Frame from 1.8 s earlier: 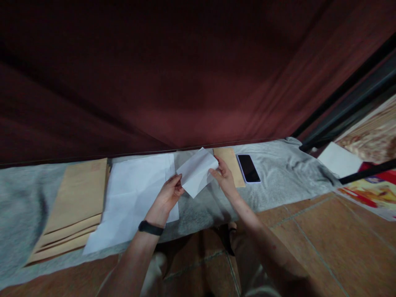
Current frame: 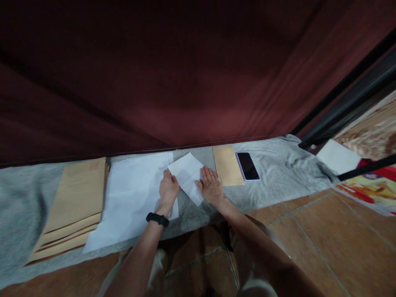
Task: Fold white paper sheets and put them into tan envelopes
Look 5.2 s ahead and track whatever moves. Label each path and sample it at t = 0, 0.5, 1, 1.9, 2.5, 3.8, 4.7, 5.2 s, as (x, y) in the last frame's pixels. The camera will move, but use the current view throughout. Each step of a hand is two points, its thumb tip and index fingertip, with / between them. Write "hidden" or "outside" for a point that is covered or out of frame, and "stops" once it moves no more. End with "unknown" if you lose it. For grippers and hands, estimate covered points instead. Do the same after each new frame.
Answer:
folded white paper sheet: (193, 177) (193, 175) (192, 173) (201, 190) (201, 190) (199, 185) stops
left hand: (174, 178)/(174, 174) (173, 178)/(175, 174) (175, 174)/(175, 173) (181, 207)/(189, 205) (188, 200)/(186, 209) (187, 189)/(188, 188) (187, 186)/(187, 184) (187, 185)/(186, 183)
right hand: (197, 182)/(202, 169) (184, 197)/(183, 182) (197, 184)/(201, 173) (213, 204)/(206, 201) (216, 192)/(219, 198) (210, 181)/(216, 181) (210, 178)/(217, 178) (211, 176)/(216, 173)

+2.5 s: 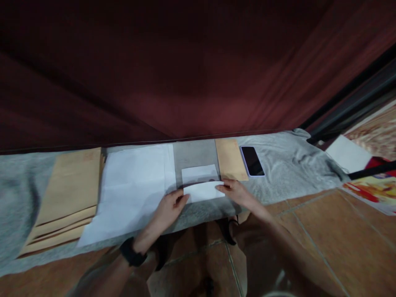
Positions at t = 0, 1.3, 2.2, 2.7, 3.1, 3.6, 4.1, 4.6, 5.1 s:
folded white paper sheet: (202, 185) (199, 179) (200, 179) (199, 179) (197, 178) (196, 178) (199, 175) (200, 178) (200, 178)
left hand: (188, 196)/(186, 204) (187, 183)/(188, 182) (188, 180)/(187, 178) (187, 180)/(186, 177) (187, 179)/(187, 176) (187, 179)/(186, 173) (203, 186)/(198, 172) (197, 187)/(192, 172) (192, 189)/(186, 174)
right hand: (218, 188)/(221, 193) (212, 175)/(218, 176) (212, 173)/(219, 172) (213, 170)/(218, 167) (200, 179)/(198, 171) (195, 185)/(197, 172) (200, 183)/(200, 170) (205, 180)/(209, 168) (212, 180)/(213, 167)

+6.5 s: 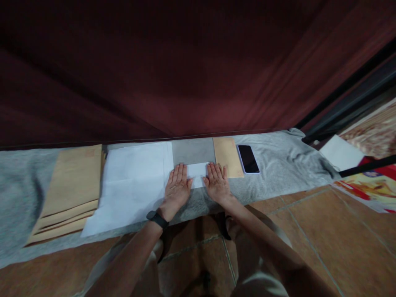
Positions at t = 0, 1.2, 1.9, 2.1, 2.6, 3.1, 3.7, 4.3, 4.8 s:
left hand: (190, 180)/(185, 167) (201, 195)/(197, 179) (202, 198)/(201, 182) (203, 198)/(201, 184) (203, 198)/(201, 181) (192, 187)/(190, 172) (194, 181)/(187, 168) (190, 181)/(185, 168) (188, 181)/(184, 167)
right hand: (204, 178)/(207, 166) (200, 182)/(201, 169) (199, 178)/(198, 168) (192, 180)/(192, 171) (196, 178)/(196, 167) (197, 178)/(200, 166) (201, 178)/(206, 165) (209, 179)/(212, 167) (204, 181)/(204, 168)

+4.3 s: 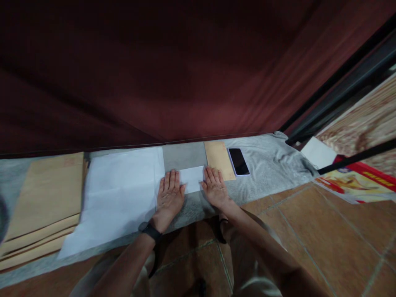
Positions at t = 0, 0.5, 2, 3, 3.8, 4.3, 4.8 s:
folded white paper sheet: (190, 180) (188, 180) (190, 179) (189, 177) (186, 169) (187, 182) (186, 179)
left hand: (182, 186)/(177, 173) (180, 186)/(176, 173) (186, 193)/(182, 179) (176, 194)/(185, 183) (184, 182)/(181, 178) (176, 181)/(173, 182) (176, 186)/(174, 184)
right hand: (202, 183)/(205, 171) (197, 186)/(197, 173) (205, 185)/(204, 173) (206, 184)/(198, 176) (196, 175)/(193, 176) (197, 175)/(195, 174) (182, 184)/(181, 173)

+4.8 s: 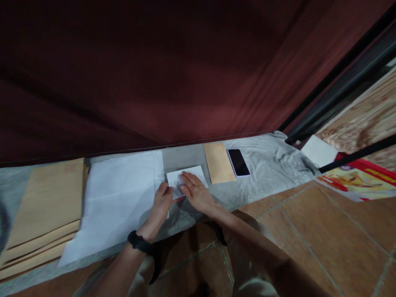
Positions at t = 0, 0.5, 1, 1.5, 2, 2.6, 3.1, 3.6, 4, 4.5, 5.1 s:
left hand: (176, 189)/(174, 187) (172, 187)/(172, 182) (193, 189)/(187, 175) (188, 187)/(179, 175) (179, 190)/(171, 177) (192, 198)/(194, 181) (194, 201)/(192, 186) (190, 206)/(191, 189) (185, 190)/(182, 176) (183, 184)/(177, 172) (184, 184)/(180, 170)
right hand: (182, 187)/(180, 176) (187, 185)/(191, 172) (191, 184)/(192, 171) (193, 183)/(196, 171) (197, 184)/(200, 171) (185, 185)/(185, 175) (186, 182)/(187, 171) (188, 179)/(190, 168) (190, 182)/(191, 169) (198, 187)/(199, 173) (197, 187)/(194, 174)

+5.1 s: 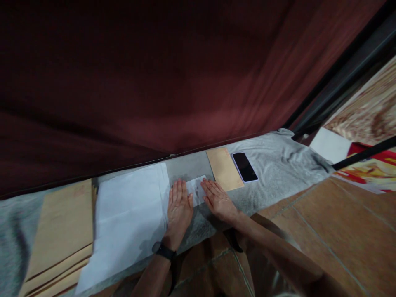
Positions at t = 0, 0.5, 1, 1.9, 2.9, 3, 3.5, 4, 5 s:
left hand: (191, 196)/(185, 182) (199, 205)/(194, 189) (192, 205)/(185, 189) (193, 201)/(190, 186) (180, 198)/(173, 184) (179, 198)/(172, 184) (198, 206)/(198, 190) (198, 209)/(195, 193) (188, 204)/(190, 190)
right hand: (204, 198)/(200, 185) (201, 197)/(199, 183) (204, 191)/(204, 177) (200, 201)/(198, 187) (206, 211)/(208, 192) (206, 212)/(208, 192) (203, 212)/(199, 196) (203, 212)/(204, 193) (202, 199)/(194, 191)

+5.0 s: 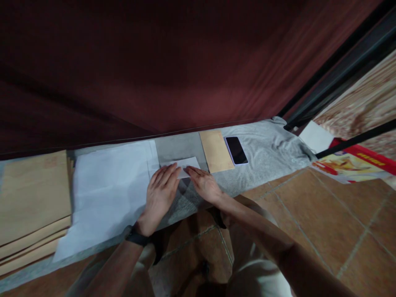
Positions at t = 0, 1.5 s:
left hand: (176, 181)/(179, 168) (170, 172)/(160, 160)
right hand: (191, 178)/(184, 170) (195, 168)/(199, 167)

